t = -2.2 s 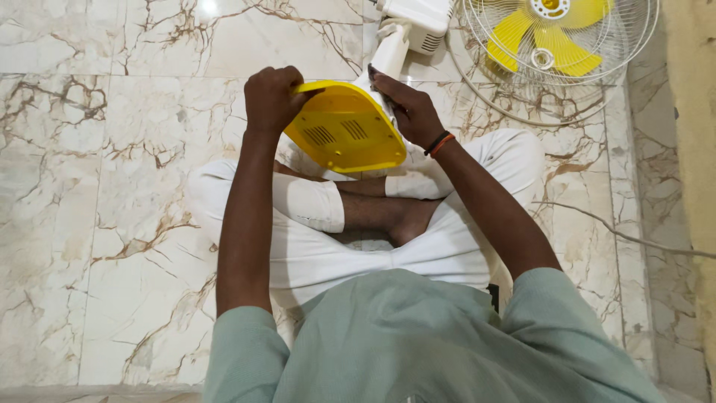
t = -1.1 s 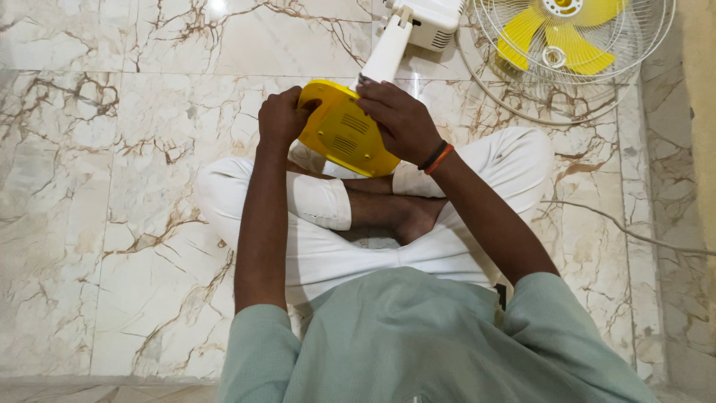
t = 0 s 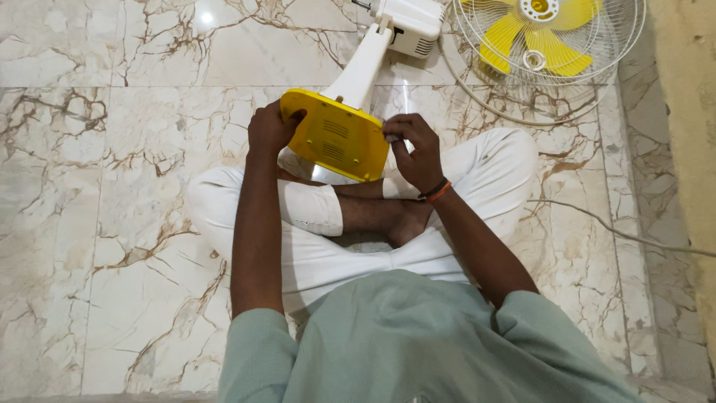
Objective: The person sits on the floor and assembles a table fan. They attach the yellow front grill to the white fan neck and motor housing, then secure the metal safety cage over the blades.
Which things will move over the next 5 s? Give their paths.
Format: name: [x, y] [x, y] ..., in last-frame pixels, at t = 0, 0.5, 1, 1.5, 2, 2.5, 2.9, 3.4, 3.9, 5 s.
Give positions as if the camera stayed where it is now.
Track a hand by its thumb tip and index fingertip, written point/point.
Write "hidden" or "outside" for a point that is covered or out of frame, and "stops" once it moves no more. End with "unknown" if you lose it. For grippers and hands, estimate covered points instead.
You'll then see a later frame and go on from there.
white fan body with yellow base: [351, 94] [356, 93] [361, 93] [362, 99] [364, 97] [363, 94] [363, 99] [360, 93] [353, 94] [325, 65]
small grey cleaning cloth: [392, 132] [400, 135] [374, 112] [348, 88] [358, 89] [366, 88] [360, 86] [373, 97] [381, 118] [395, 82]
left hand: [303, 113]/[294, 109] [308, 108]/[298, 103] [315, 108]/[294, 111] [316, 109]/[295, 113] [314, 107]/[295, 111] [313, 107]/[294, 111] [313, 109]/[294, 112] [311, 110]/[292, 113] [306, 109]/[293, 109] [324, 94]/[296, 67]
right hand: [393, 137]/[384, 128] [403, 141]/[394, 132] [353, 115]/[345, 104] [357, 89]/[345, 83] [360, 91]/[356, 87] [370, 91]/[363, 85] [367, 84]/[362, 80] [379, 100]/[373, 96] [388, 121]/[388, 119] [395, 75]/[386, 66]

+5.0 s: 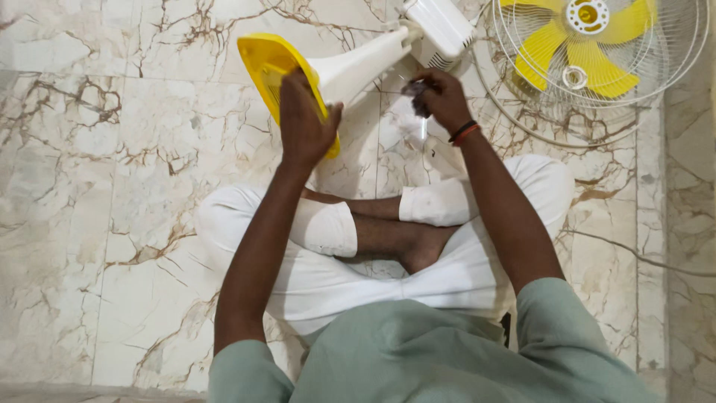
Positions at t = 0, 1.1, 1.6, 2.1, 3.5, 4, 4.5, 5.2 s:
white fan body with yellow base: [341, 76] [356, 112] [350, 122] [337, 106] [341, 71] [332, 67] stops
small grey cleaning cloth: [417, 96] outside [468, 3] [486, 61] hidden hidden [413, 204] [366, 27]
white wire fan grill with ring hub: [588, 18] [588, 18] [588, 18] [588, 18] [645, 21] [519, 28] [425, 110] [398, 112]
left hand: [337, 107]/[307, 77] [305, 86]/[283, 69] [292, 125]/[282, 103] [282, 160]/[277, 148] [248, 98]/[236, 84] [277, 57]/[305, 30] [290, 108]/[295, 52] [260, 128]/[264, 70]
right hand: [418, 88]/[410, 77] outside [457, 9]/[466, 3] [477, 62]/[482, 54] [669, 59]/[662, 67] [500, 179]/[514, 182] [406, 226]/[409, 206] [359, 92]/[367, 35]

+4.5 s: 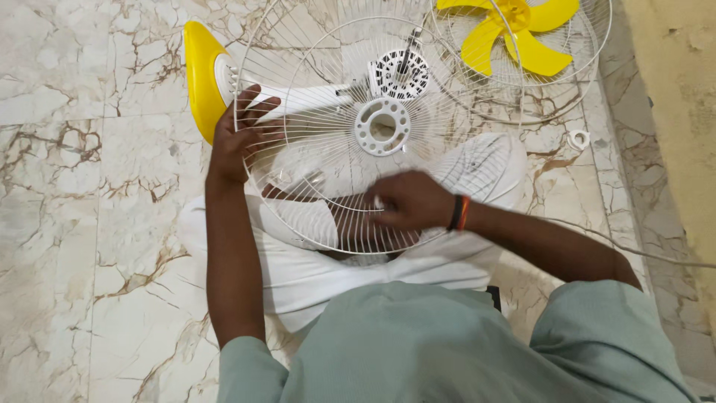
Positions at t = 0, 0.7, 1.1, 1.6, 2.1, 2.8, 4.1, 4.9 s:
small grey cleaning cloth: [376, 201] [313, 63] [326, 96] [356, 131] [342, 105] [348, 103] [356, 60] hidden
white wire fan grill with ring hub: [381, 127] [359, 133] [357, 129] [360, 131] [356, 127] [362, 125] [362, 131] [366, 134]
left hand: [259, 136]/[258, 91] [235, 158]/[234, 109] [238, 164]/[237, 113] [240, 165]/[240, 113] [239, 169]/[238, 114] [251, 169]/[243, 119] [248, 169]/[241, 120] [250, 163]/[241, 119]
right hand: [372, 221]/[373, 205] [316, 115]/[314, 69] [324, 141]/[328, 97] [340, 177]/[340, 146] [322, 159]/[332, 113] [331, 154]/[341, 113] [348, 82]/[353, 75] unknown

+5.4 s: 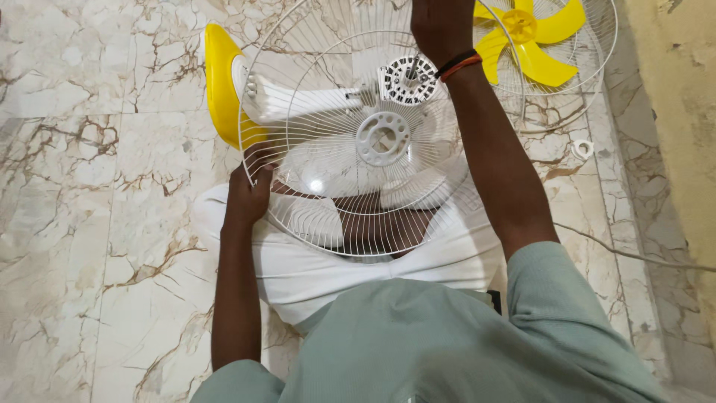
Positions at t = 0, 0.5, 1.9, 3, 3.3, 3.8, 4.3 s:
small grey cleaning cloth: hidden hidden [275, 184] [347, 83] [295, 123] [290, 88] [371, 33]
white wire fan grill with ring hub: [381, 137] [367, 144] [365, 150] [358, 132] [367, 135] stops
left hand: [267, 167]/[265, 146] [272, 42]/[270, 50] [245, 112]/[252, 111] [239, 135]/[231, 109] [244, 137]/[234, 110] stops

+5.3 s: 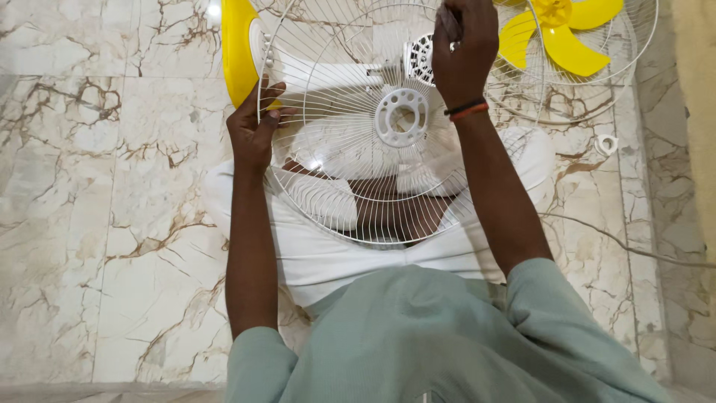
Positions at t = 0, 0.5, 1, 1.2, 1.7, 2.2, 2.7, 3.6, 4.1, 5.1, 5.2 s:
small grey cleaning cloth: [447, 22] [325, 115] [455, 143] [440, 93] [412, 33] [428, 126] [450, 123] [355, 45] [345, 149] [319, 132] [334, 96]
right hand: [431, 25]/[432, 18] [330, 135]/[325, 132] [462, 140]/[457, 138] [459, 89]/[454, 82] [394, 106]/[405, 65] [424, 178]/[436, 141] [464, 108]/[452, 98] [355, 84]/[363, 53] [370, 165]/[349, 157] [341, 124]/[330, 121] [358, 97]/[345, 95]

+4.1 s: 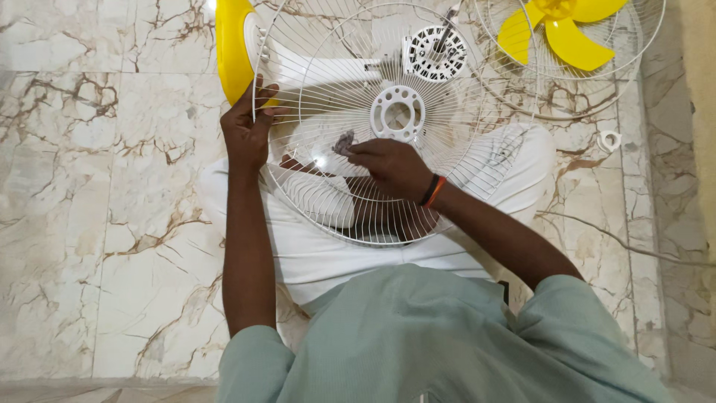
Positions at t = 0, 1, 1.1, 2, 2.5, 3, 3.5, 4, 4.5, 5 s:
small grey cleaning cloth: [345, 143] [319, 127] [334, 90] [330, 165] [420, 26] [339, 98] [351, 84] [352, 62] [316, 152] [340, 47]
right hand: [369, 160]/[349, 152] [341, 119]/[330, 116] [358, 91]/[345, 89] [338, 186]/[336, 180] [414, 25]/[417, 15] [300, 142]/[303, 139] [358, 98]/[352, 87] [366, 64]/[350, 59] [333, 162]/[328, 156] [347, 73]/[337, 70]

